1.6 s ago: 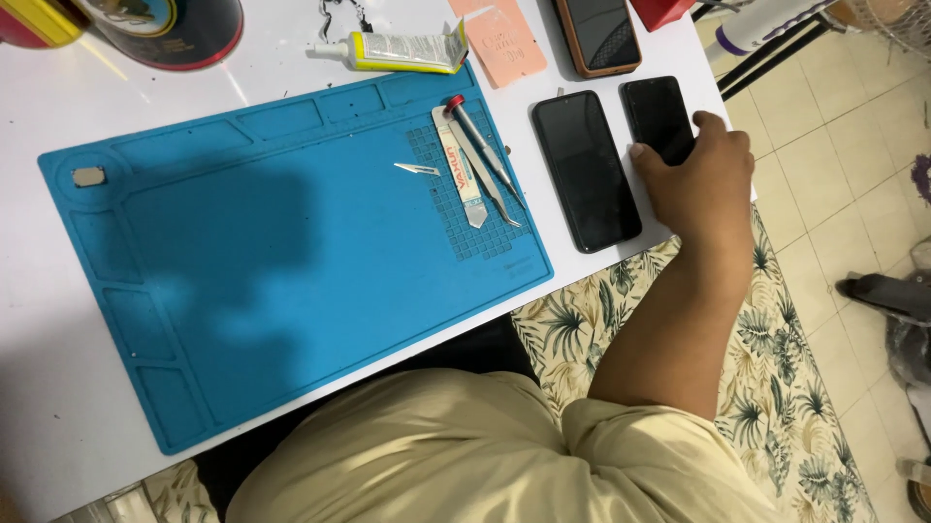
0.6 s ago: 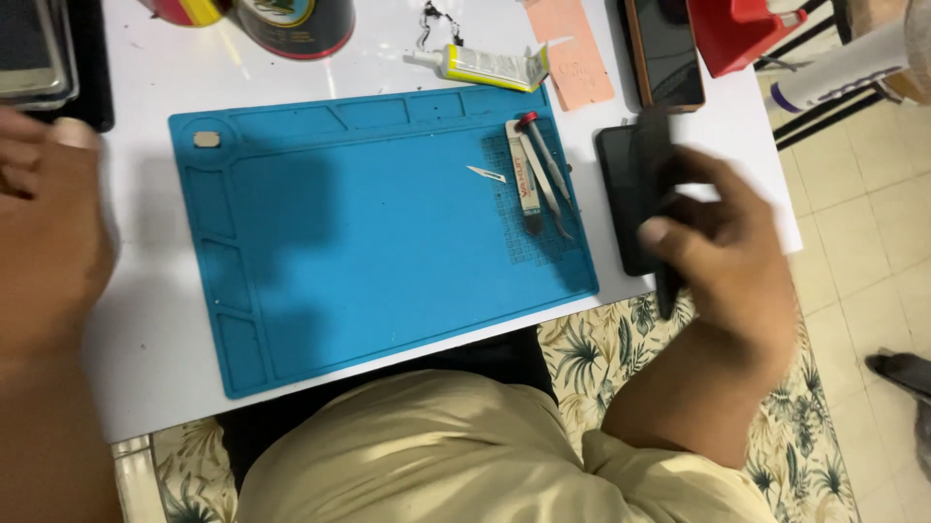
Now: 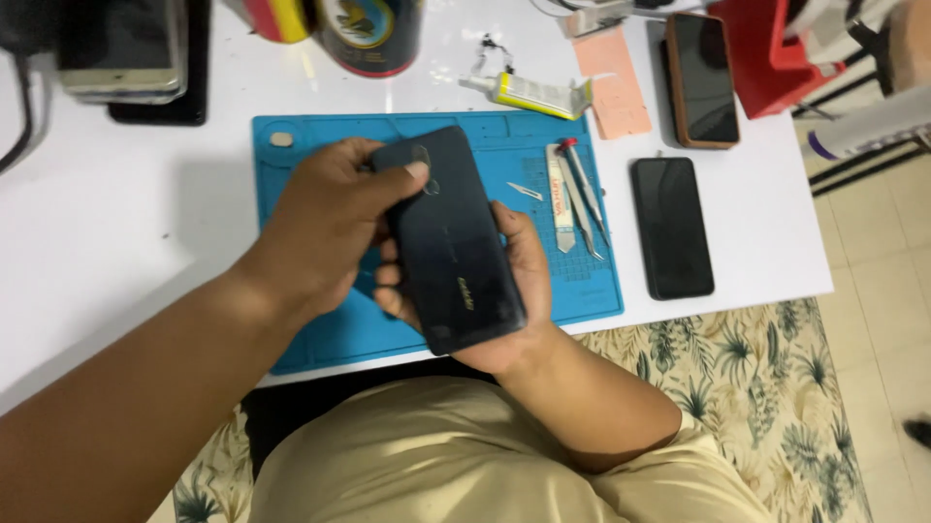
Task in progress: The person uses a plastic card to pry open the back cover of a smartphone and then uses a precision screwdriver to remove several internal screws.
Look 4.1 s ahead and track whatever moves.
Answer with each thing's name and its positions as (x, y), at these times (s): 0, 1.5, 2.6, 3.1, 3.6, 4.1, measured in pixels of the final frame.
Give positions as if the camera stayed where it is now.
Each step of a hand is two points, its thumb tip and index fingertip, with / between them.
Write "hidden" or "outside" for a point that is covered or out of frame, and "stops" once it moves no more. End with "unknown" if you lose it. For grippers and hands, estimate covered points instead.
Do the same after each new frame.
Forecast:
dark Oppo smartphone: (449, 240) (399, 226) (388, 212) (390, 208) (400, 222) (401, 231)
pink plastic card: (608, 73) (504, 164) (503, 191) (487, 183) (488, 168) (493, 162)
left hand: (423, 165)/(404, 185) (380, 158)/(396, 151) (395, 158)/(347, 74) (398, 162)/(379, 136) (409, 179)/(392, 151) (414, 183)/(400, 160)
right hand: (494, 204)/(391, 227) (528, 151)/(517, 165) (468, 145)/(469, 129) (444, 168)/(458, 191) (448, 156)/(467, 181) (451, 141)/(466, 173)

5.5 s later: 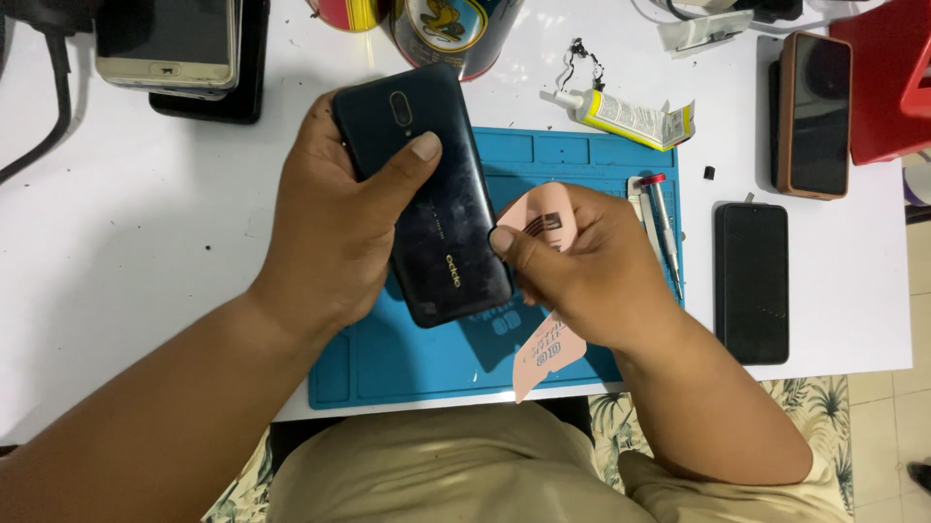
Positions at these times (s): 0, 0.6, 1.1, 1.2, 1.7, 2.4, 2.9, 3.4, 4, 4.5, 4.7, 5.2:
dark Oppo smartphone: (428, 200) (402, 141) (389, 122) (412, 115) (482, 251) (470, 334) (476, 262) (484, 240) (486, 234) (472, 208) (462, 201) (420, 160)
pink plastic card: (547, 247) (551, 237) (556, 231) (570, 293) (659, 283) (626, 241) (633, 282) (596, 267) (587, 268) (556, 289) (551, 293) (537, 239)
left hand: (430, 136)/(398, 101) (446, 172)/(418, 96) (424, 154)/(373, 53) (394, 138)/(383, 58) (284, 77)/(463, 191) (478, 320)/(527, 262) (465, 269)/(497, 191) (479, 248)/(484, 175) (483, 234)/(483, 168) (470, 209)/(456, 144) (461, 197)/(445, 134) (414, 153)/(386, 97)
right hand: (494, 228)/(516, 255) (502, 214)/(509, 241) (512, 209)/(512, 236) (542, 187)/(538, 212) (618, 198)/(617, 218) (578, 238)/(570, 245) (591, 186)/(586, 195) (578, 156)/(570, 168) (578, 150)/(563, 160) (539, 173)/(534, 201) (527, 181)/(525, 205) (491, 217)/(492, 241)

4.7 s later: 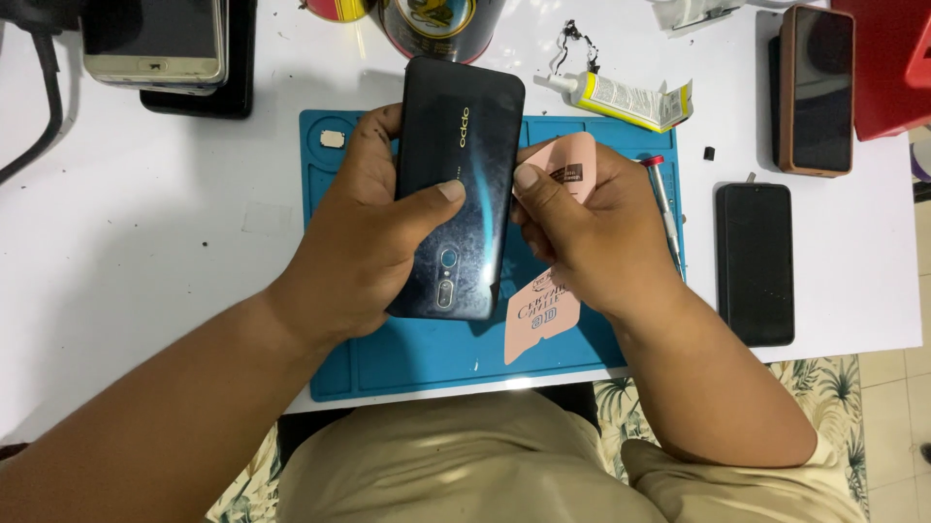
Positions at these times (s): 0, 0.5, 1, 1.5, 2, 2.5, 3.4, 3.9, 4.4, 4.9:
dark Oppo smartphone: (457, 189) (414, 149) (376, 123) (353, 121) (337, 123) (346, 128) (331, 122) (319, 167) (336, 165) (330, 166)
pink plastic card: (550, 279) (536, 224) (531, 232) (521, 232) (507, 297) (502, 303) (512, 244) (588, 159) (759, 81) (582, 15)
left hand: (455, 185)/(438, 121) (407, 141)/(376, 86) (370, 118)/(322, 61) (353, 118)/(281, 45) (215, 94)/(346, 28) (240, 96)/(373, 46) (223, 86)/(345, 31) (261, 91)/(331, 34) (277, 90)/(340, 43) (284, 100)/(329, 44)
right hand: (523, 167)/(522, 192) (488, 205)/(489, 228) (480, 216)/(483, 240) (466, 221)/(475, 251) (452, 246)/(439, 214) (455, 241)/(446, 194) (473, 240)/(458, 209) (592, 142)/(603, 80) (869, 47)/(856, 50) (457, 284)/(458, 130)

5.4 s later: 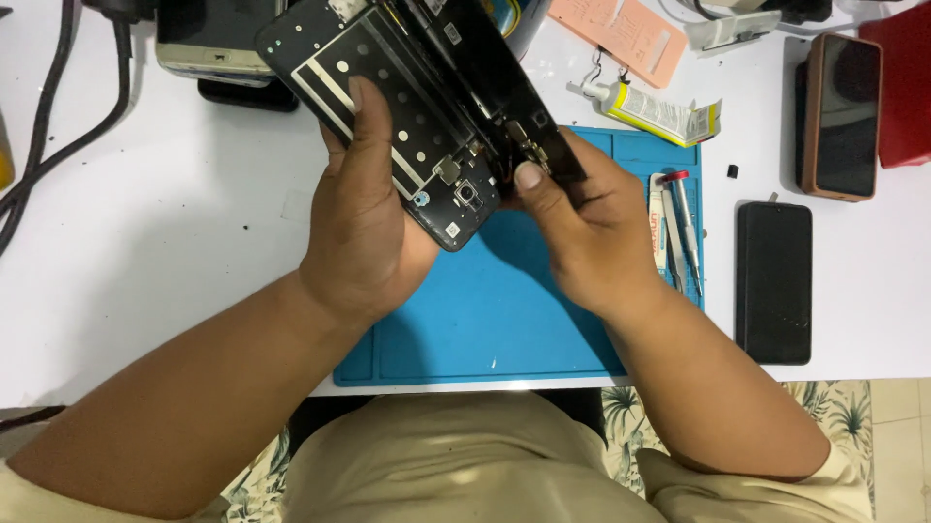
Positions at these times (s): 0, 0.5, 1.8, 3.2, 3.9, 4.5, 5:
dark Oppo smartphone: (384, 119) (403, 112) (508, 194) (475, 273) (530, 279) stops
phone back cover: (487, 80) (519, 57) (551, 91) (505, 211) (499, 199) stops
left hand: (360, 89)/(385, 45) (363, 102)/(435, 53) (453, 123)/(462, 163) (424, 227)/(417, 203) (508, 265)/(485, 278) (522, 251)/(514, 257) (521, 255)/(503, 275)
right hand: (522, 168)/(505, 157) (558, 149)/(542, 109) (619, 149)/(601, 122) (567, 236)/(566, 210) (572, 232)/(578, 178) stops

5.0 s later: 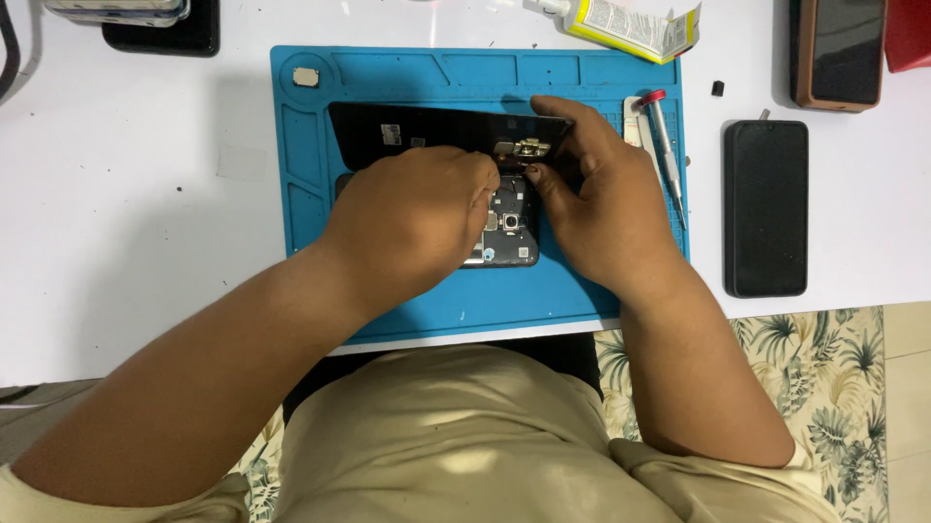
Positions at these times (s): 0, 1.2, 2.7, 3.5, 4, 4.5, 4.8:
phone back cover: (449, 132) (459, 100) (439, 93) stops
red-capped precision screwdriver: (669, 154) (669, 154) (602, 137) (569, 147) (547, 150) (542, 169) (551, 168)
left hand: (482, 198)/(465, 221) (392, 80)/outside (440, 280)/(429, 196) (438, 280)/(426, 196) (440, 282)/(429, 192) (442, 280)/(440, 187) (441, 279)/(439, 184)
right hand: (540, 171)/(536, 103) (552, 145)/(561, 64) (576, 143)/(703, 52) (552, 161)/(601, 88) (544, 160)/(543, 106) (525, 199)/(542, 144) (531, 197)/(554, 138)

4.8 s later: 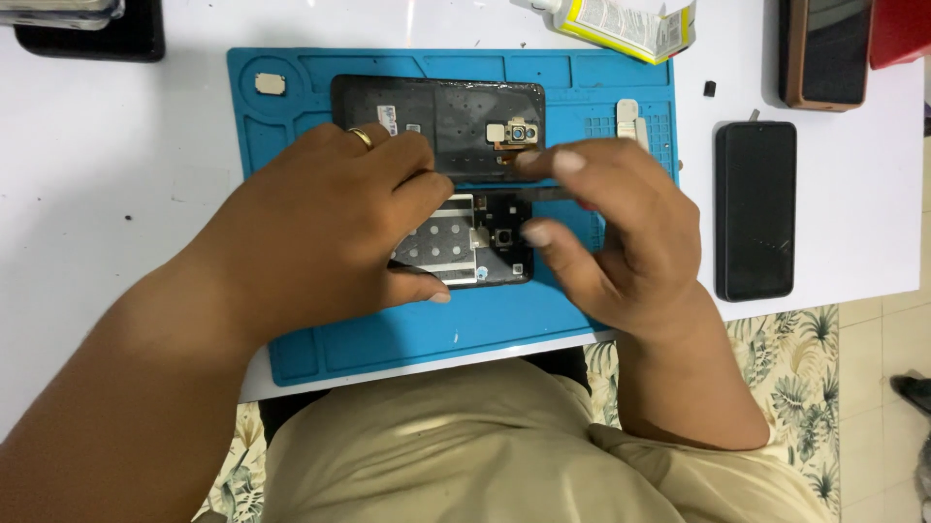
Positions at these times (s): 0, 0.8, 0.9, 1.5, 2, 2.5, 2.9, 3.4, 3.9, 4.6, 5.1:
red-capped precision screwdriver: (553, 195) (550, 188) (566, 182) (564, 177) (596, 171) (616, 159) (605, 166) (585, 188) (586, 192) (583, 193) (577, 196)
left hand: (432, 304)/(426, 205) (437, 301)/(427, 204) (456, 283)/(452, 199) (481, 190)/(478, 179) (474, 195)/(468, 194) (482, 203)/(467, 218) (486, 205)/(485, 209) (479, 217)/(469, 196) (475, 218)/(461, 201) (247, 49)/(252, 73) (196, 86)/(207, 123)
right hand: (533, 226)/(560, 168) (535, 190)/(560, 157) (561, 196)/(585, 132) (557, 188)/(584, 131) (592, 187)/(655, 105) (605, 165)/(675, 84) (591, 174)/(643, 108) (578, 195)/(589, 145) (588, 205)/(603, 144) (576, 221)/(609, 144) (556, 197)/(580, 164)

